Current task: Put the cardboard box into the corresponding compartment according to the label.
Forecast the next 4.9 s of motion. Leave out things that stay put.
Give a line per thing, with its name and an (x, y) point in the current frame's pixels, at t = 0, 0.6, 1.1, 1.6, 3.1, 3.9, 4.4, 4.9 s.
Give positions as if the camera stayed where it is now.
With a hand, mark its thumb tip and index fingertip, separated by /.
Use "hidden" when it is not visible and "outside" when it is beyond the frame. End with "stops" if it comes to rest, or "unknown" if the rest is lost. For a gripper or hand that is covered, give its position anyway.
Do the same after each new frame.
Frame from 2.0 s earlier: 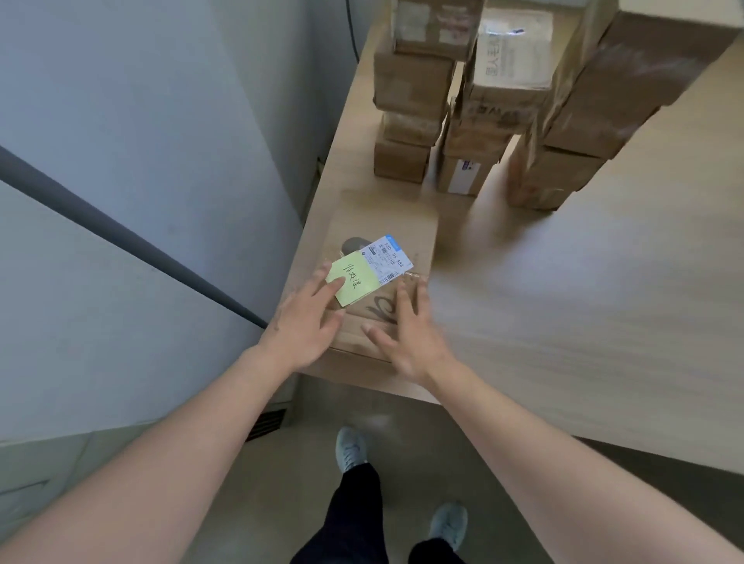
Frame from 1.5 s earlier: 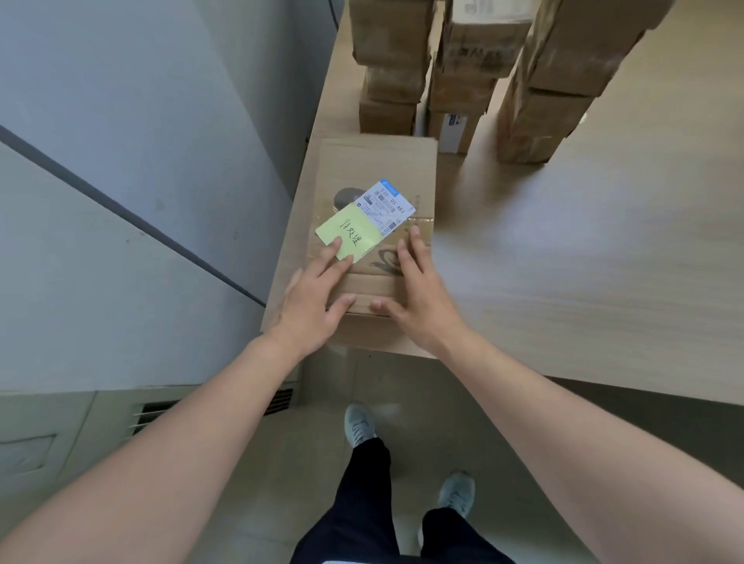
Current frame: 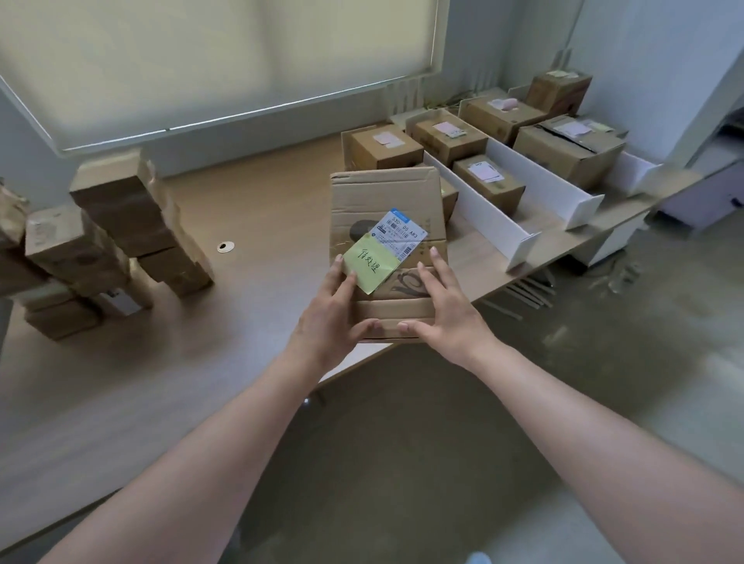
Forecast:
flat cardboard box with green note: (387, 252) (470, 245) (456, 246) (451, 254) (458, 236) stops
small cardboard box with green note and handwritten number: (119, 192) (119, 192) (119, 192) (119, 192) (119, 192) (125, 186) (124, 173) (100, 122)
left hand: (376, 321)/(348, 265) (494, 278)/(456, 247) (482, 260)/(448, 243) (480, 266)/(451, 247) (234, 204)/(217, 208) (91, 177)/(86, 178) (58, 149)/(63, 158) outside/(26, 113)
right hand: (399, 324)/(419, 261) (511, 278)/(510, 228) (494, 256)/(481, 226) (493, 258)/(473, 232) (253, 196)/(249, 187) (125, 163)/(133, 156) (127, 170)/(113, 153) (77, 104)/(86, 89)

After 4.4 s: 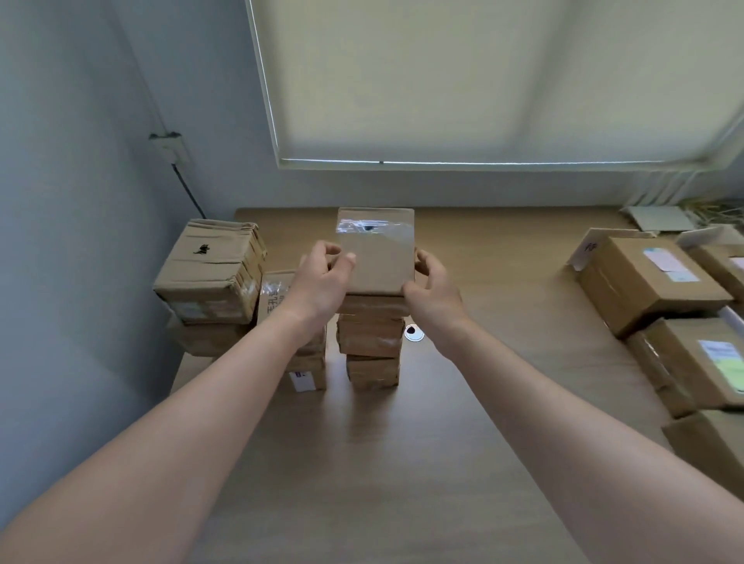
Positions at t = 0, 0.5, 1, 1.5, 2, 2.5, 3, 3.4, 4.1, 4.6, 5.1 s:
small cardboard box with green note and handwritten number: (375, 254) (396, 207) (442, 196) (530, 246) outside outside outside outside outside outside outside
left hand: (354, 249)/(345, 250) (323, 199)/(356, 213) (419, 179)/(407, 205) (601, 306)/(548, 246) outside unknown
right hand: (412, 288)/(403, 257) (441, 232)/(445, 198) (513, 243)/(534, 221) (680, 318)/(694, 270) outside unknown

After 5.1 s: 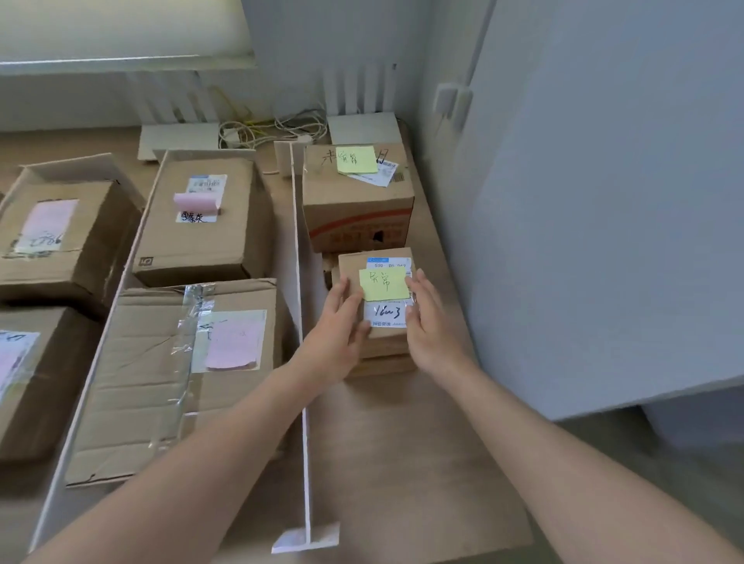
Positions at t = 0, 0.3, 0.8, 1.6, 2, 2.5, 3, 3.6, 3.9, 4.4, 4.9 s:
left hand: (367, 325)/(363, 285) (368, 317)/(360, 278) (317, 274)/(308, 251) unknown
right hand: (414, 306)/(409, 278) (411, 299)/(407, 271) (340, 259)/(341, 224) unknown

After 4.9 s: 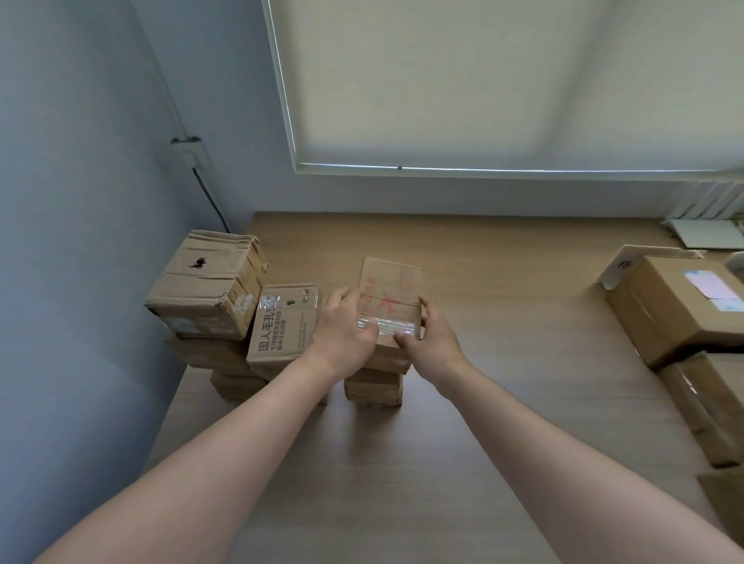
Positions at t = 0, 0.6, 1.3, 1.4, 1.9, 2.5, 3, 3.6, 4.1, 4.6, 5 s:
cardboard box with red markings and blue note: (388, 308) (413, 265) (484, 280) (498, 288) (625, 372) outside hidden outside outside outside outside
left hand: (376, 319)/(363, 288) (327, 254)/(376, 283) (473, 311)/(445, 285) (499, 322)/(464, 292) (643, 415)/(592, 377) outside outside outside outside outside outside
right hand: (402, 337)/(419, 297) (471, 273)/(453, 269) (587, 348)/(566, 303) (601, 358)/(580, 302) outside outside unknown

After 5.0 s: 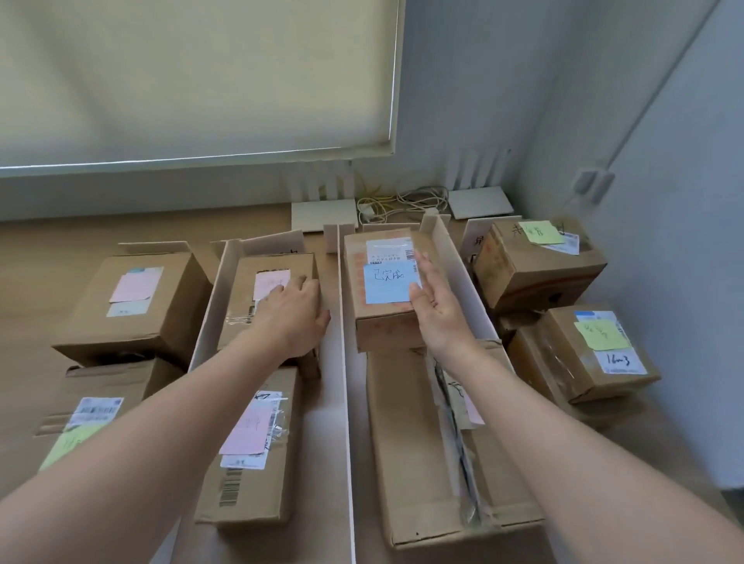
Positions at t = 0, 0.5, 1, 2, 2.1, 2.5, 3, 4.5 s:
cardboard box with red markings and blue note: (387, 285) (375, 212) (382, 236) stops
left hand: (326, 308)/(313, 289) (327, 251)/(317, 243) (349, 246)/(340, 238) (349, 251)/(337, 235) (339, 260)/(327, 241) (185, 404)/(162, 336) unknown
right hand: (411, 284)/(414, 251) (392, 203)/(392, 182) (401, 230)/(400, 213) (382, 240)/(393, 222) (376, 245)/(385, 224) (263, 374)/(292, 284) unknown

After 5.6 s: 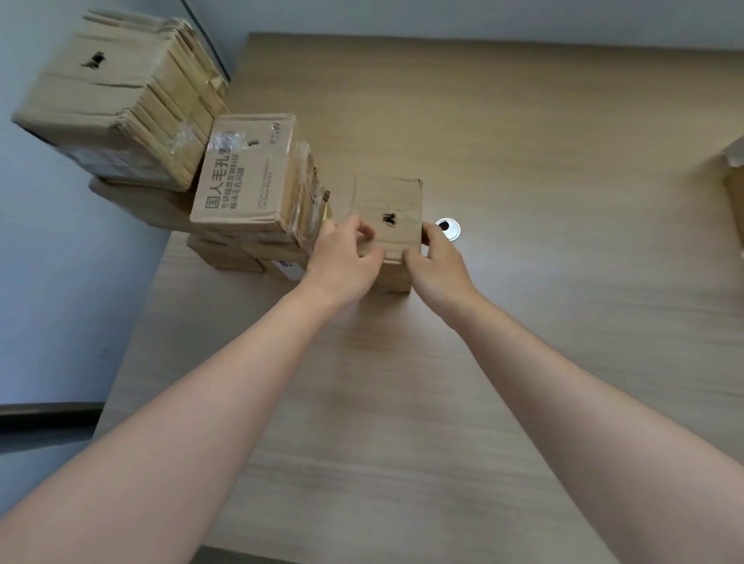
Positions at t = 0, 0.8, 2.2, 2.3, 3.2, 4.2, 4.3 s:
small cardboard box with blue note and barcode label: (387, 221) (398, 155) outside hidden hidden outside outside
left hand: (378, 247)/(370, 233) (285, 110)/(335, 166) unknown
right hand: (412, 253)/(405, 230) (445, 121)/(469, 147) unknown

